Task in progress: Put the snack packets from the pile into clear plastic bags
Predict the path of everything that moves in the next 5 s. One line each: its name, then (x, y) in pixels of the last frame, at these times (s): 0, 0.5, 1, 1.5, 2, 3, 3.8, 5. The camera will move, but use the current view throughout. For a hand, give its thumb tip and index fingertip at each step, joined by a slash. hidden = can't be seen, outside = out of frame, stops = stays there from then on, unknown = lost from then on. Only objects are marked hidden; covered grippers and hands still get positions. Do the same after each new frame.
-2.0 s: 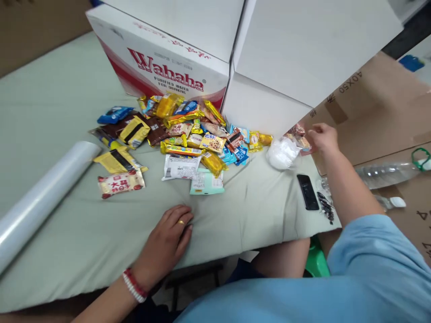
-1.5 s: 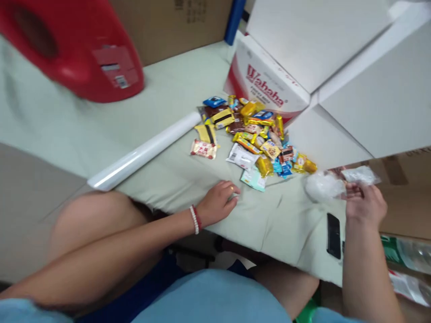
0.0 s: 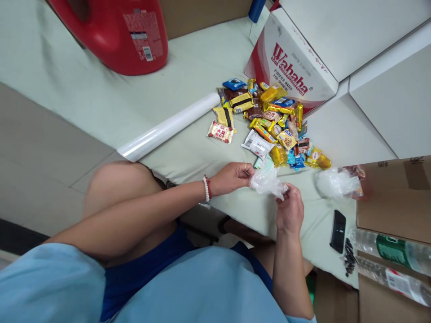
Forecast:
clear plastic wrap sheet: (267, 183) (268, 184) (264, 188) (264, 182) (260, 190) (267, 193) (252, 203) (263, 203)
left hand: (256, 187)/(252, 181) (250, 179)/(247, 175) (250, 179)/(245, 177) (253, 165)/(245, 165) (244, 159)/(240, 160) (249, 144)/(247, 163) (239, 164)/(241, 159) (245, 187)/(249, 171)
right hand: (295, 188)/(285, 186) (284, 190)/(282, 191) (277, 190)/(277, 184) (281, 195)/(280, 191) (288, 197)/(288, 196) (290, 220)/(285, 202) (282, 182)/(279, 179) (264, 130)/(265, 110)

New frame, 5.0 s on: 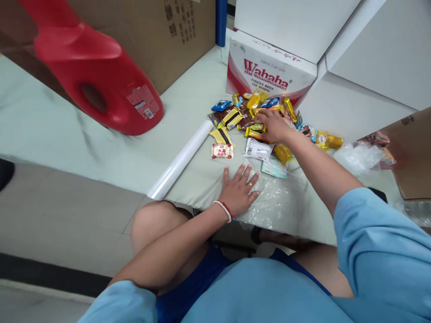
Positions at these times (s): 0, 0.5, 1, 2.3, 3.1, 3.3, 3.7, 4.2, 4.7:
cream and red snack packet: (263, 113) (293, 117) (288, 136) (276, 190) (283, 193) (299, 186) (307, 195) (313, 224) (264, 188)
yellow cookie packet: (284, 136) (284, 136) (284, 139) (273, 191) (275, 190) (292, 184) (299, 189) (305, 218) (258, 187)
right hand: (261, 133)/(255, 115) (289, 122)/(286, 113) (283, 145)/(287, 131) (275, 199)/(269, 183) (283, 199)/(275, 179) (293, 195)/(289, 181) (299, 203)/(299, 182) (313, 230)/(307, 209) (263, 198)/(259, 181)

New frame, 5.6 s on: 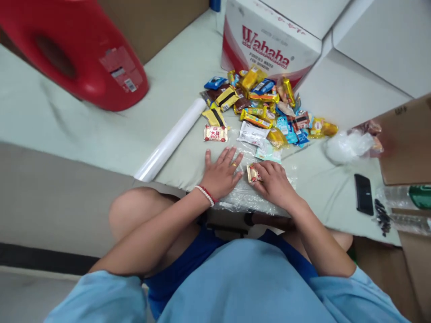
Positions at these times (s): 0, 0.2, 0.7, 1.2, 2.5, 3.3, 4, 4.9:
clear plastic wrap sheet: (251, 193) (251, 193) (251, 193) (251, 193) (258, 176) (264, 178) (254, 174) (261, 177)
cream and red snack packet: (255, 174) (256, 174) (264, 177) (264, 175) (264, 175) (264, 176) (253, 170) (251, 168)
left hand: (242, 171)/(243, 155) (240, 172)/(241, 156) (235, 176)/(251, 174) (235, 168)/(236, 158) (246, 170)/(252, 166) (262, 176)/(262, 176) (243, 164)/(240, 151) (257, 182)/(261, 181)
right hand: (251, 181)/(250, 166) (257, 179)/(255, 166) (262, 197)/(266, 172) (278, 199)/(271, 199) (265, 172)/(268, 179) (273, 170)/(264, 163) (257, 185)/(244, 178) (275, 183)/(274, 179)

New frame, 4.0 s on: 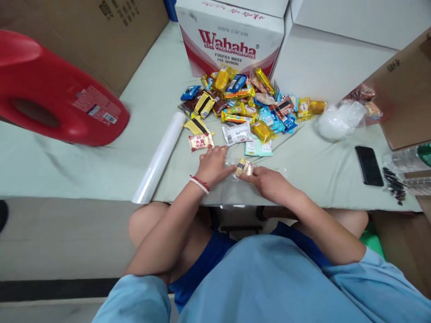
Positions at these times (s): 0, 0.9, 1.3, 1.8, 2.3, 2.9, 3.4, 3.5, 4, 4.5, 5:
clear plastic wrap sheet: (248, 171) (255, 173) (245, 166) (250, 167) (262, 175) (327, 137) (372, 110) stops
cream and red snack packet: (245, 169) (242, 167) (242, 164) (250, 165) (264, 174) (329, 136) (372, 110) stops
clear plastic wrap sheet: hidden hidden hidden hidden hidden hidden hidden hidden (276, 162) (258, 167) (252, 157)
left hand: (234, 165)/(229, 153) (251, 180)/(256, 177) (243, 181)/(252, 177) (242, 179)/(243, 160) (256, 185)/(259, 167) (251, 175)/(252, 166) (258, 179)/(261, 174) (258, 181)/(260, 176) (256, 167)/(255, 161) (243, 156)/(242, 160) (239, 156)/(235, 162)
right hand: (252, 182)/(238, 178) (270, 176)/(269, 172) (247, 161)/(246, 165) (252, 170)/(253, 159) (265, 186)/(260, 167) unknown

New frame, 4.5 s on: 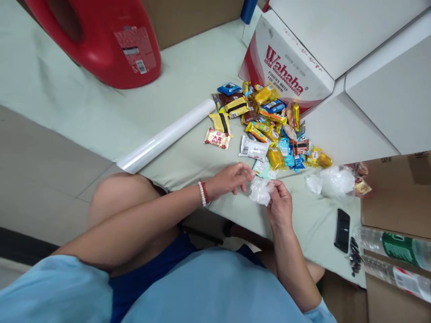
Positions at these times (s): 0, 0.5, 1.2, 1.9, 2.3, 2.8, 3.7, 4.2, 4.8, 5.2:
clear plastic wrap sheet: (261, 191) (262, 179) (241, 184) (260, 185) (252, 191) (255, 190) (276, 207) (264, 199) (243, 200) (247, 209)
left hand: (257, 177)/(250, 177) (254, 174)/(244, 176) (247, 167)/(238, 169) (245, 185)/(244, 173) (239, 176)/(242, 172) (247, 175)/(242, 177) (254, 187)/(232, 191) (257, 185)/(251, 190) (244, 168)/(231, 169) (239, 194)/(230, 186)
right hand: (269, 182)/(269, 184) (271, 185)/(273, 186) (267, 193)/(265, 190) (280, 194)/(278, 195) (280, 199)/(280, 199) (280, 188)/(278, 187) (329, 204)/(328, 206) (288, 197)/(290, 184) (275, 195)/(275, 193) (281, 194)/(276, 193)

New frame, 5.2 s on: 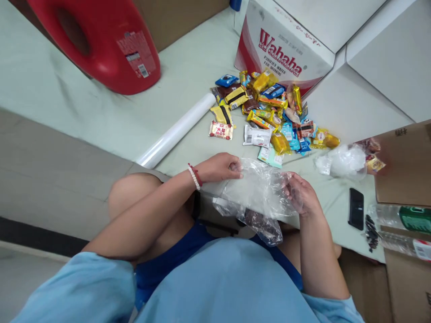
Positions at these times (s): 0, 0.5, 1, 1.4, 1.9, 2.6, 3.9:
golden yellow cake packet: (321, 137) (321, 137) (321, 137) (321, 137) (324, 134) (261, 180) (262, 181)
left hand: (247, 179)/(238, 173) (242, 174)/(228, 180) (262, 197)/(270, 190) (251, 170)/(257, 157) (250, 170)/(257, 157) (249, 167)/(254, 156) (245, 166)/(250, 155)
right hand: (288, 176)/(283, 176) (299, 179)/(297, 173) (275, 200)/(272, 187) (305, 183)/(301, 175) (318, 125)/(324, 135) (258, 200)/(258, 184) (291, 135)/(295, 140)

